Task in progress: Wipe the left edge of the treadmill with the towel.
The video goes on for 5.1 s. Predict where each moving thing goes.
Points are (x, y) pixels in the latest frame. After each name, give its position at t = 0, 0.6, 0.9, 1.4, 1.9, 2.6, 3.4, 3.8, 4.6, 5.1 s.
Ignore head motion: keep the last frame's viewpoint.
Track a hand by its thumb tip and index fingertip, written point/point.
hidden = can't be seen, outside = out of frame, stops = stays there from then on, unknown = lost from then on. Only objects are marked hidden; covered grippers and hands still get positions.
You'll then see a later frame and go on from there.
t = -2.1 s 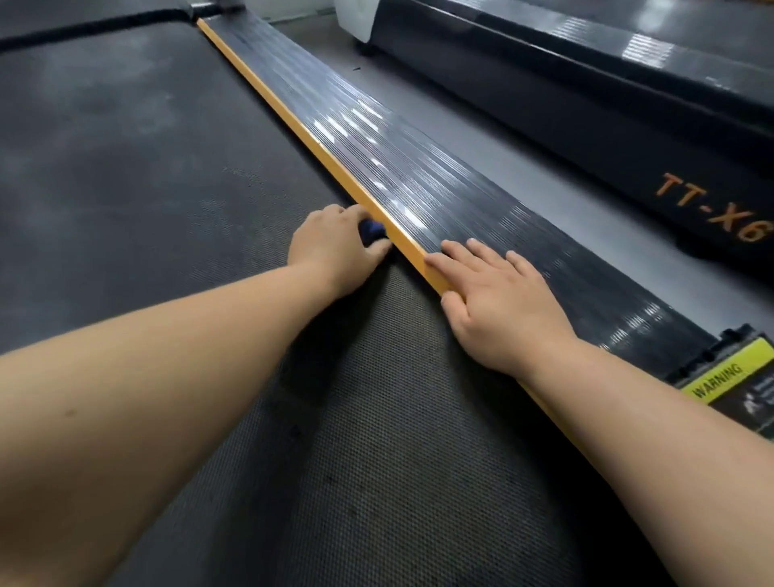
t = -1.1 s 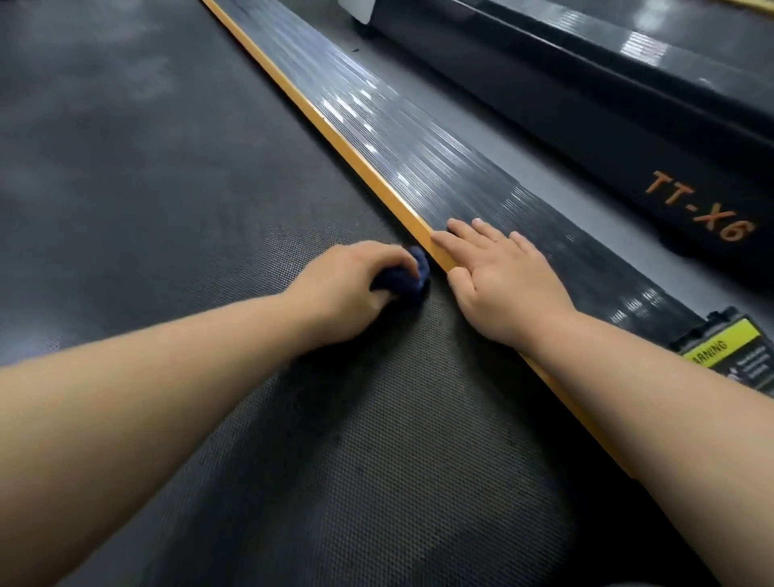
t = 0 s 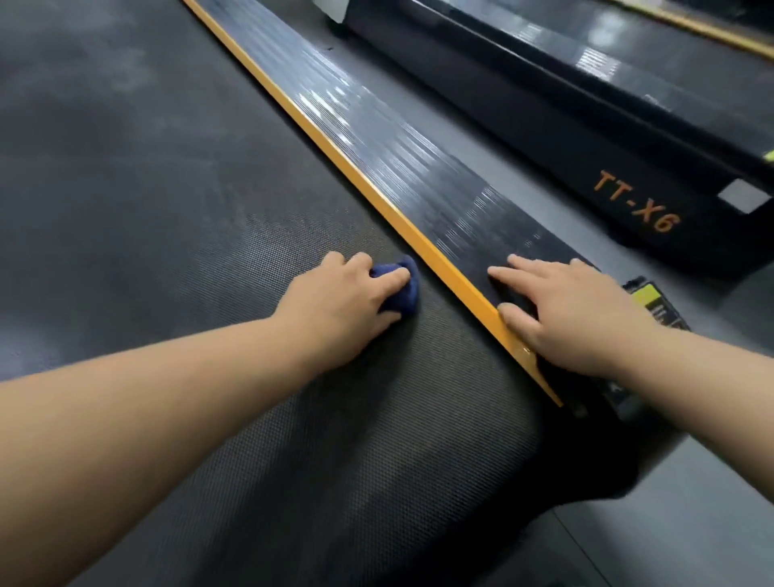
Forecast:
blue towel: (399, 289) (431, 286) (436, 305) (459, 342) (452, 341) (381, 314) (320, 377) (263, 308) (279, 416) (215, 338)
left hand: (396, 305)/(401, 261) (457, 300)/(447, 288) (440, 312)/(438, 265) (450, 358)/(464, 325) (443, 347)/(455, 318) (367, 321)/(378, 285) (189, 380)/(161, 327) (190, 406)/(156, 341) (186, 417)/(159, 343) (135, 443)/(116, 356)
right hand: (497, 301)/(483, 266) (511, 295)/(493, 265) (511, 297)/(495, 266) (517, 299)/(494, 265) (518, 302)/(494, 265) (445, 352)/(432, 304) (341, 413)/(319, 349) (276, 316)/(240, 291) (276, 439)/(269, 397) (210, 350)/(199, 324)

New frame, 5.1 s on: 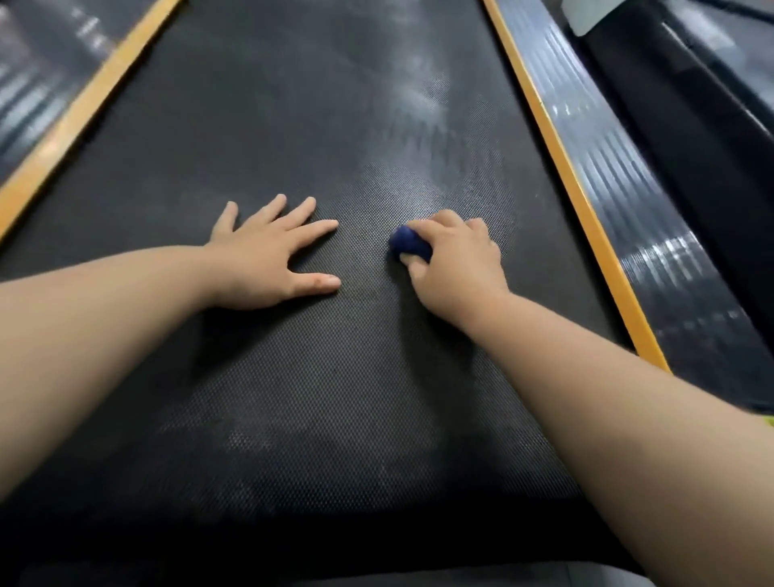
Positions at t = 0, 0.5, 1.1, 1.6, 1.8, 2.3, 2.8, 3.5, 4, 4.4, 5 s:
blue towel: (409, 243) (386, 209) (362, 206) (340, 252) (325, 205) (320, 215) (287, 279) (273, 223) (247, 297) (251, 229) (244, 225)
left hand: (341, 281)/(338, 217) (341, 282)/(339, 219) (301, 269)/(301, 215) (278, 257)/(281, 208) (267, 257)/(269, 207) (229, 280)/(221, 217) (228, 282)/(224, 218) (226, 282)/(222, 220) (226, 284)/(221, 218) (144, 324)/(135, 222) (109, 255)/(126, 196)
right hand: (403, 250)/(402, 227) (381, 213)/(382, 199) (358, 211)/(356, 194) (335, 257)/(328, 230) (319, 210)/(318, 192) (312, 220)/(310, 203) (282, 286)/(267, 258) (273, 231)/(254, 207) (241, 303)/(218, 276) (245, 234)/(239, 212) (232, 230)/(237, 209)

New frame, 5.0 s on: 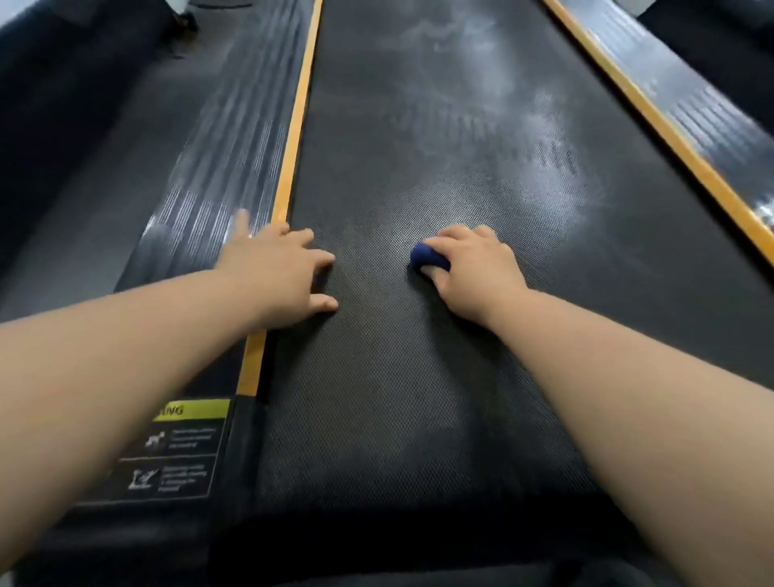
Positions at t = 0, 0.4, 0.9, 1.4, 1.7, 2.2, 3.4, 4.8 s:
blue towel: (427, 257) (427, 325) (398, 295) (396, 252) (438, 261) (372, 298) (364, 270) (331, 243)
left hand: (347, 294)/(339, 245) (332, 295)/(323, 249) (315, 280)/(321, 247) (329, 254)/(315, 219) (457, 269)/(441, 245) (377, 316)/(382, 275) (370, 280)/(371, 263) (324, 251)/(320, 237)
right hand: (421, 262)/(417, 244) (427, 338)/(411, 316) (393, 301)/(377, 277) (403, 244)/(379, 211) (520, 245)/(507, 216) (475, 257)/(463, 231) (449, 265)/(439, 245) (418, 270)/(411, 259)

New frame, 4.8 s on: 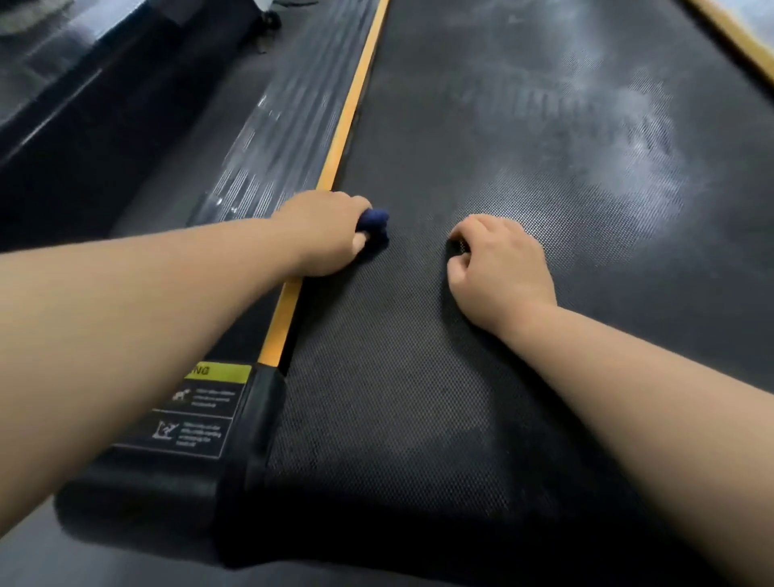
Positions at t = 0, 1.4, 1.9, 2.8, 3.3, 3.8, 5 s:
blue towel: (373, 223) (397, 238) (351, 331) (319, 321) (327, 345) (298, 440) (400, 355)
left hand: (364, 230)/(361, 215) (385, 244)/(401, 226) (290, 313)/(331, 257) (219, 361)/(250, 318) (228, 369)/(254, 333) (226, 369)/(252, 336) (273, 414)/(310, 366)
right hand: (461, 254)/(455, 242) (458, 244)/(456, 238) (375, 299)/(380, 286) (330, 331)/(313, 310) (339, 361)/(309, 331) (313, 465)/(297, 434) (406, 374)/(390, 345)

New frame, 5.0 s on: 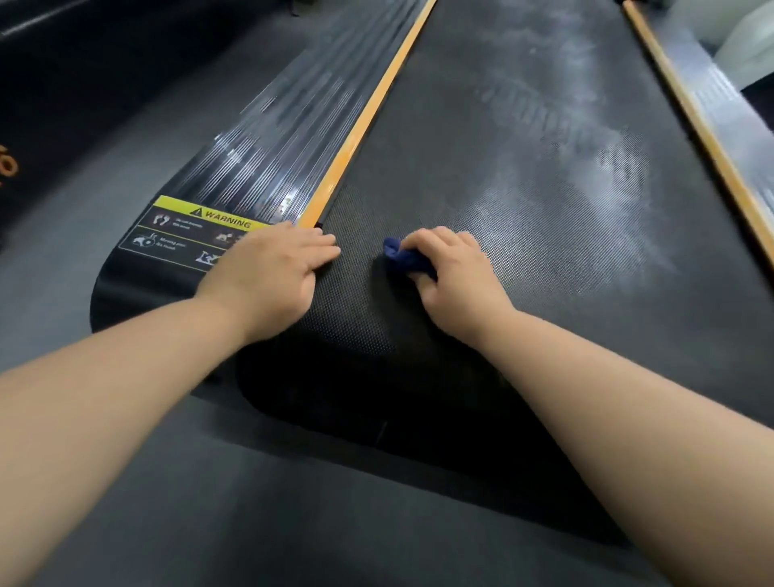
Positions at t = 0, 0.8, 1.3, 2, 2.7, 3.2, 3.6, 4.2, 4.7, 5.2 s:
blue towel: (406, 257) (425, 229) (442, 246) (479, 222) (516, 243) (556, 275) (607, 362) (620, 331) (651, 281) (685, 321)
left hand: (306, 263)/(332, 248) (363, 257)/(380, 237) (365, 260)/(388, 228) (410, 264)/(424, 238) (421, 265)/(432, 238) (497, 285)/(487, 267) (497, 282)/(494, 266) (546, 306)/(538, 291) (613, 328)/(605, 288) (613, 326)/(605, 287)
right hand: (409, 270)/(401, 246) (428, 238)/(423, 217) (457, 256)/(439, 234) (490, 235)/(477, 212) (526, 262)/(515, 234) (576, 291)/(564, 261) (625, 392)/(611, 349) (644, 356)/(631, 323) (667, 298)/(661, 275) (708, 336)/(700, 311)

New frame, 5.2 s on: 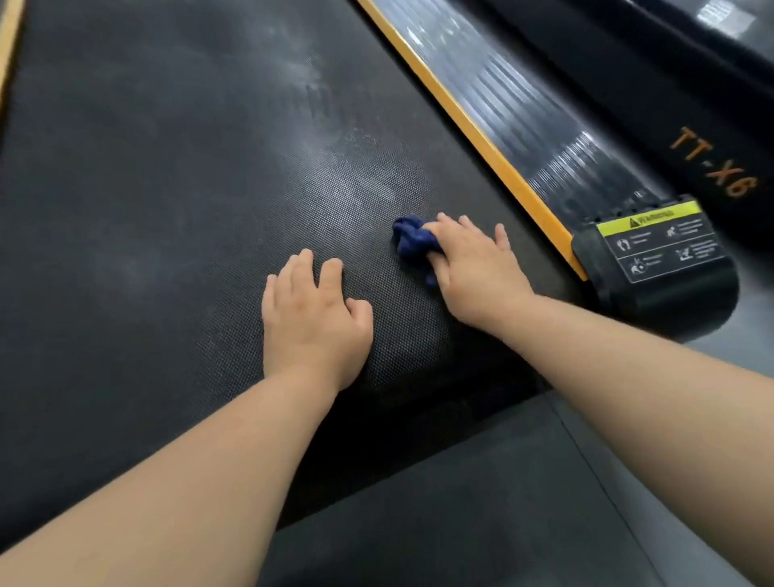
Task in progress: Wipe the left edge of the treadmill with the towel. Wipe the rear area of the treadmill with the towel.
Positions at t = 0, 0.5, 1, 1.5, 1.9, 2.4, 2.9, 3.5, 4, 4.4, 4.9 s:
blue towel: (416, 241) (429, 266) (473, 272) (520, 266) (525, 216) (548, 260) (521, 209) (573, 325) (527, 305) (179, 359) (172, 322)
left hand: (348, 294)/(330, 256) (349, 294)/(333, 259) (518, 287)/(489, 221) (540, 281)/(515, 243) (534, 232)/(517, 197) (549, 274)/(559, 251) (520, 221)/(518, 199) (540, 340)/(556, 328) (502, 322)/(519, 296) (164, 395)/(167, 359) (146, 344)/(155, 306)
right hand: (431, 249)/(421, 226) (443, 279)/(442, 238) (613, 282)/(646, 242) (612, 277)/(612, 241) (622, 278)/(620, 247) (614, 284)/(620, 248) (614, 284)/(620, 250) (640, 287)/(622, 247) (616, 296)/(601, 260) (447, 294)/(426, 276) (317, 278)/(297, 259)

